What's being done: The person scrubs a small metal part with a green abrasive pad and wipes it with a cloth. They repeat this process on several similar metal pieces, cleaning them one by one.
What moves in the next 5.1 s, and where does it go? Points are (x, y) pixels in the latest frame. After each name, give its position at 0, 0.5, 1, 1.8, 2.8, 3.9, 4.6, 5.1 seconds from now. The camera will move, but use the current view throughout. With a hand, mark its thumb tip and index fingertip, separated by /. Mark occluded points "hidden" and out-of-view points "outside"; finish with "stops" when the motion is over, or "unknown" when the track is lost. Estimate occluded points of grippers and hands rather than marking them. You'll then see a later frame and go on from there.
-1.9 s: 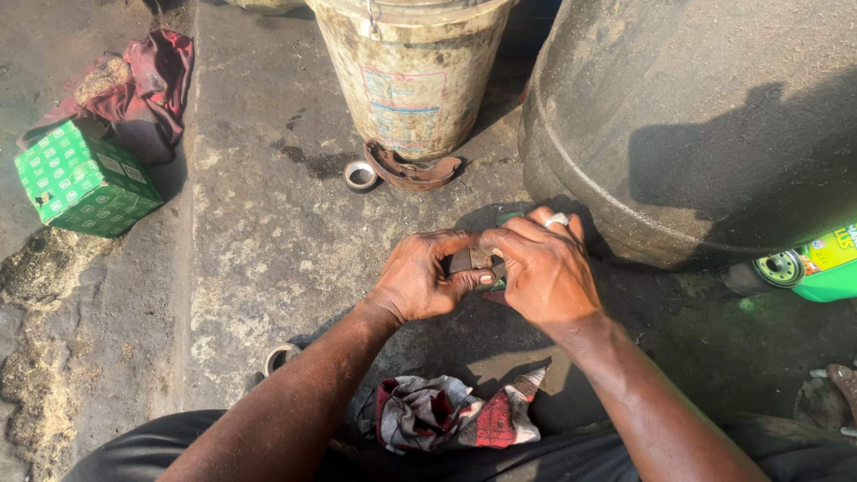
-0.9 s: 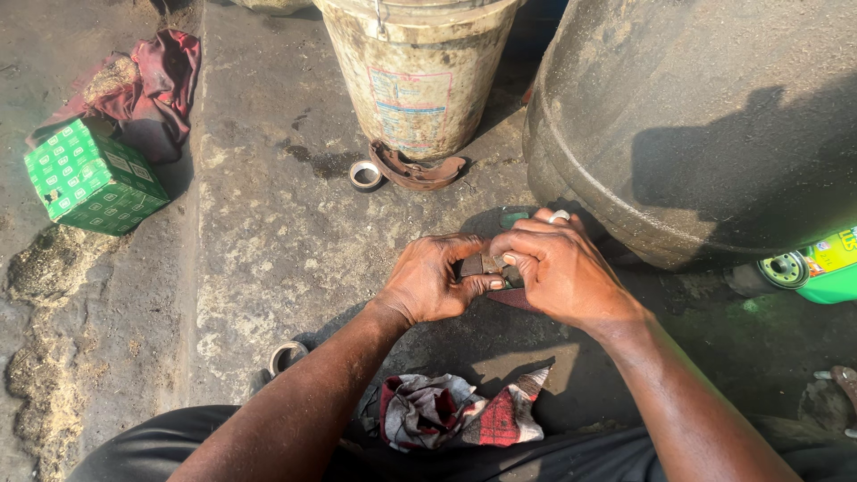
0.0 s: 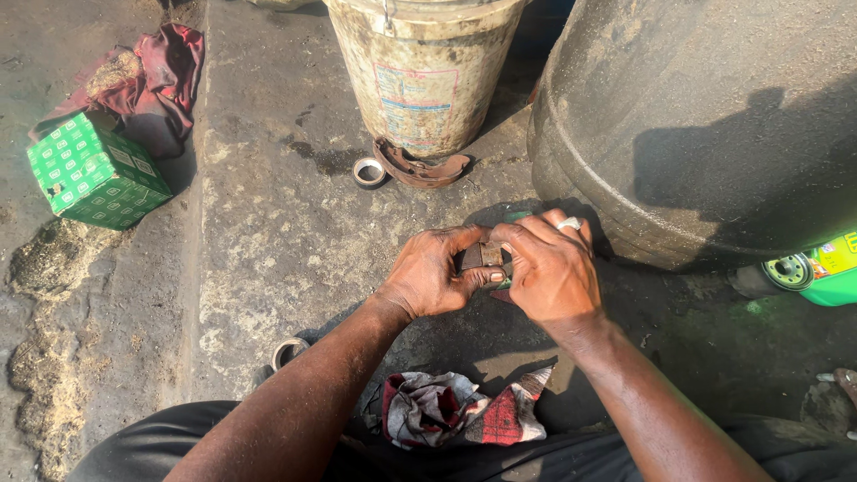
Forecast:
curved rusty brake shoe: (479, 257) (480, 259) (483, 261) (478, 257) (475, 252) (512, 281) (500, 261) (493, 252)
red and white patterned rag: (455, 410) (455, 410) (455, 410) (455, 410) (455, 410) (550, 247) (512, 325) (512, 325)
left hand: (495, 278)/(488, 241) (499, 281)/(489, 244) (503, 284)/(489, 249) (495, 279)/(488, 242) (494, 273)/(488, 234) (519, 310)/(529, 244) (528, 287)/(516, 213) (521, 271)/(504, 209)
right hand: (514, 245)/(500, 236) (512, 250)/(500, 240) (513, 246)/(499, 241) (510, 256)/(496, 234) (505, 257)/(502, 249) (538, 206)/(555, 192) (567, 250)/(568, 236) (526, 278)/(516, 243)

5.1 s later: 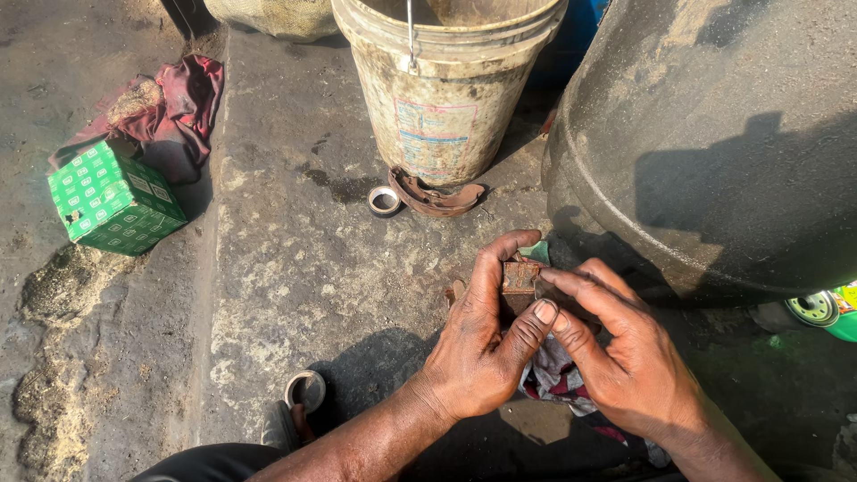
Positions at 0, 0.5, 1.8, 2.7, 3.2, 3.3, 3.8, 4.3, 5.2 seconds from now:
left hand: (547, 308)/(527, 242) (542, 294)/(537, 241) (537, 287)/(526, 242) (538, 282)/(529, 252) (532, 281)/(525, 250) (536, 282)/(530, 253) (531, 286)/(516, 249) (530, 286)/(524, 262) (538, 284)/(527, 252)
right hand: (551, 314)/(538, 276) (554, 311)/(547, 278) (546, 301)/(538, 263) (543, 299)/(534, 261) (541, 300)/(532, 261) (543, 300)/(532, 259) (540, 300)/(532, 263) stops

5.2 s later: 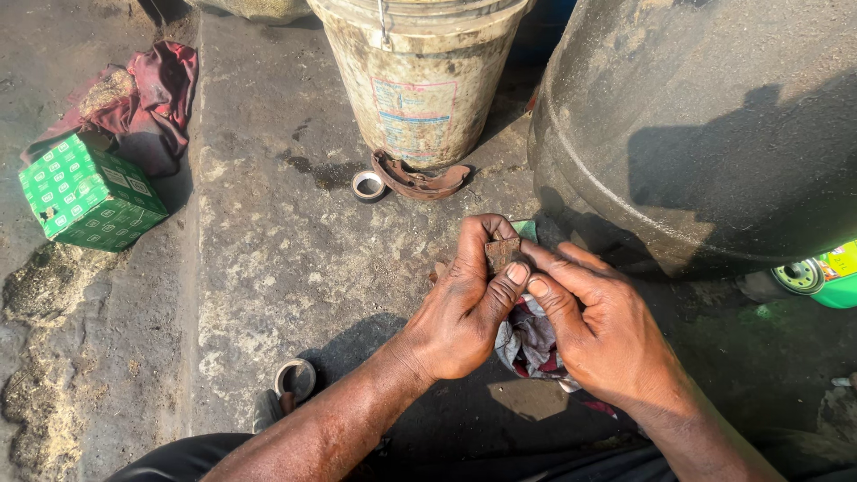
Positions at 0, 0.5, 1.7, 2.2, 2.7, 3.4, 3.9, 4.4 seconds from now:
curved rusty brake shoe: (502, 256) (501, 255) (499, 254) (496, 254) (502, 279) (503, 295) (483, 282) (504, 316)
flat metal scraper blade: hidden hidden hidden hidden hidden (510, 258) (537, 254) (506, 266)
left hand: (522, 265)/(510, 234) (519, 268)/(511, 239) (513, 257)/(509, 239) (514, 249)/(509, 243) (503, 237)/(508, 239) (499, 265)/(520, 274) (483, 241)/(502, 261) (508, 285)/(494, 305)
right hand: (530, 284)/(522, 247) (528, 282)/(518, 248) (524, 280)/(509, 260) (520, 281)/(506, 257) (551, 258)/(539, 227) (519, 258)/(506, 239) (537, 257)/(521, 249) (520, 277)/(518, 252)

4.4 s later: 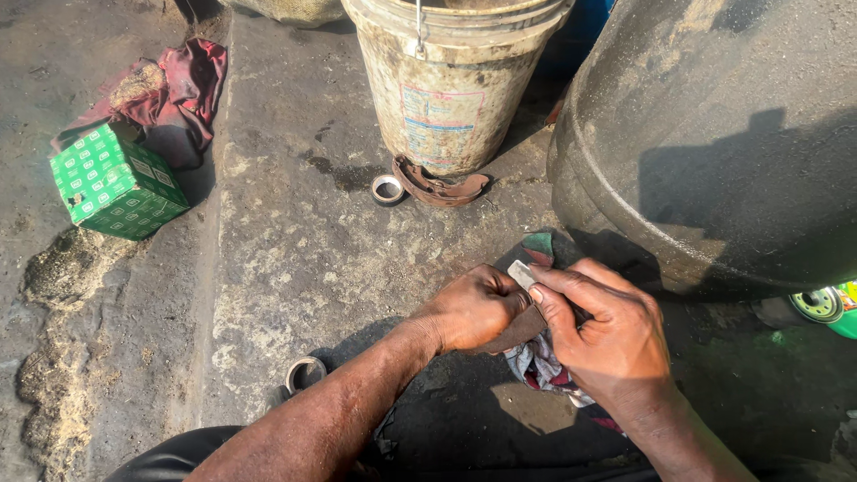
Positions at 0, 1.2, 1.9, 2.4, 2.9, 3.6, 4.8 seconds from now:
curved rusty brake shoe: (517, 328) (511, 306) (519, 285) (518, 286) (516, 292) (516, 293) (521, 299)
flat metal scraper blade: (525, 278) (550, 277) (530, 277) (529, 279) (536, 283) stops
left hand: (522, 298)/(507, 317) (518, 268)/(521, 298) (519, 273)/(505, 297) (509, 272)/(500, 302) (518, 277)/(500, 303) (515, 275)/(506, 304) (525, 272)/(517, 304)
right hand: (539, 291)/(538, 266) (572, 280)/(569, 264) (545, 286)/(542, 269) (542, 285)/(534, 265) (539, 288)/(535, 277) (539, 287)/(529, 283) (541, 285)/(532, 271)

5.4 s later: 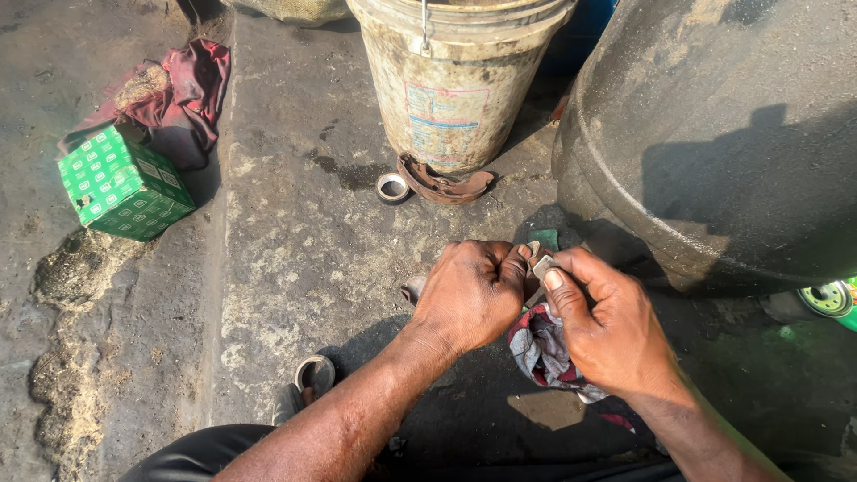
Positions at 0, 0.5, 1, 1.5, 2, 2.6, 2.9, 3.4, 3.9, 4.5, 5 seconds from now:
curved rusty brake shoe: (530, 278) (518, 308) (526, 313) (533, 324) (531, 307) (508, 289) (498, 281) (492, 282) (507, 296) (467, 265) (495, 292)
flat metal scraper blade: (545, 269) (594, 281) (563, 287) (575, 276) (565, 271) (604, 276) hidden hidden hidden hidden hidden
red and white patterned rag: (545, 351) (545, 351) (545, 351) (545, 351) (545, 351) (545, 351) (569, 322) (617, 292) (597, 272) (546, 408) (546, 408)
red and green sandpaper piece: hidden hidden hidden hidden hidden hidden hidden (549, 334) (549, 334) (533, 323) (572, 275)
left hand: (525, 250)/(524, 283) (530, 264)/(540, 287) (534, 272)/(543, 292) (545, 282)/(537, 314) (531, 266)/(540, 296) (506, 254)/(525, 264) (504, 243)/(504, 268) (493, 244)/(512, 270) (503, 254)/(527, 274) (455, 227)/(484, 236) (503, 256)/(516, 276)
right hand: (551, 275)/(547, 271) (575, 276)/(582, 257) (559, 293)/(566, 283) (567, 277)/(578, 255) (570, 279)/(567, 255) (580, 293)/(582, 266) (552, 334)/(555, 297) (611, 282)/(607, 250) (599, 294)/(587, 248) (540, 347)/(545, 329) (575, 273)/(578, 250)

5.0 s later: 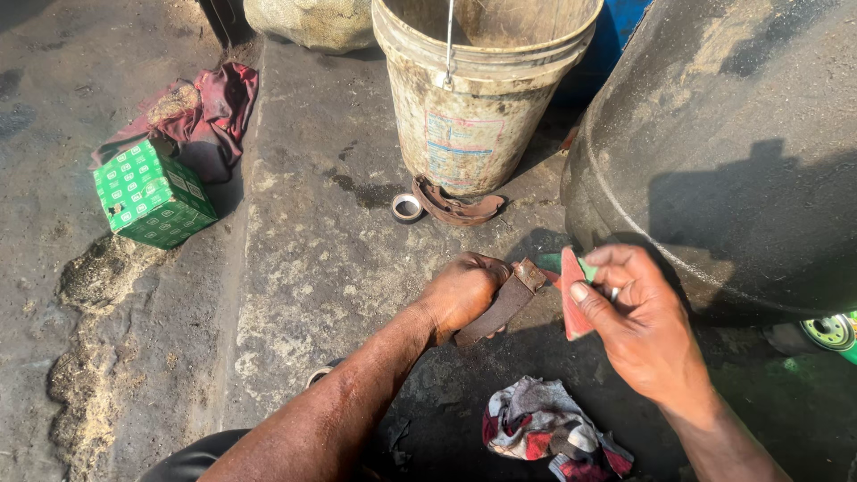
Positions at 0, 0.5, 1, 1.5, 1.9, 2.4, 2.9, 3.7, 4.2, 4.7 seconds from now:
curved rusty brake shoe: (499, 307) (506, 316) (510, 338) (496, 305) (490, 330) (517, 310) (516, 310) (518, 309) (517, 291) (529, 312)
red and green sandpaper piece: (574, 292) (550, 281) (599, 308) (555, 325) (532, 322) (539, 324) (540, 322) (537, 317) (609, 286) (545, 303)
left hand: (508, 273)/(520, 293) (521, 279)/(530, 304) (520, 307)/(526, 330) (510, 274)/(526, 292) (508, 302)/(511, 329) (511, 281)/(505, 310) (515, 283)/(502, 308) (517, 286)/(503, 311) (508, 272)/(493, 298) (524, 289)/(510, 305)
right hand: (577, 291)/(581, 269) (552, 294)/(553, 296) (585, 282)/(591, 271) (554, 311)/(560, 309) (524, 312)/(517, 307) (522, 283)/(513, 295) (525, 285)/(515, 291) (529, 284)/(528, 277) (595, 265)/(588, 255) (538, 279)/(533, 315)

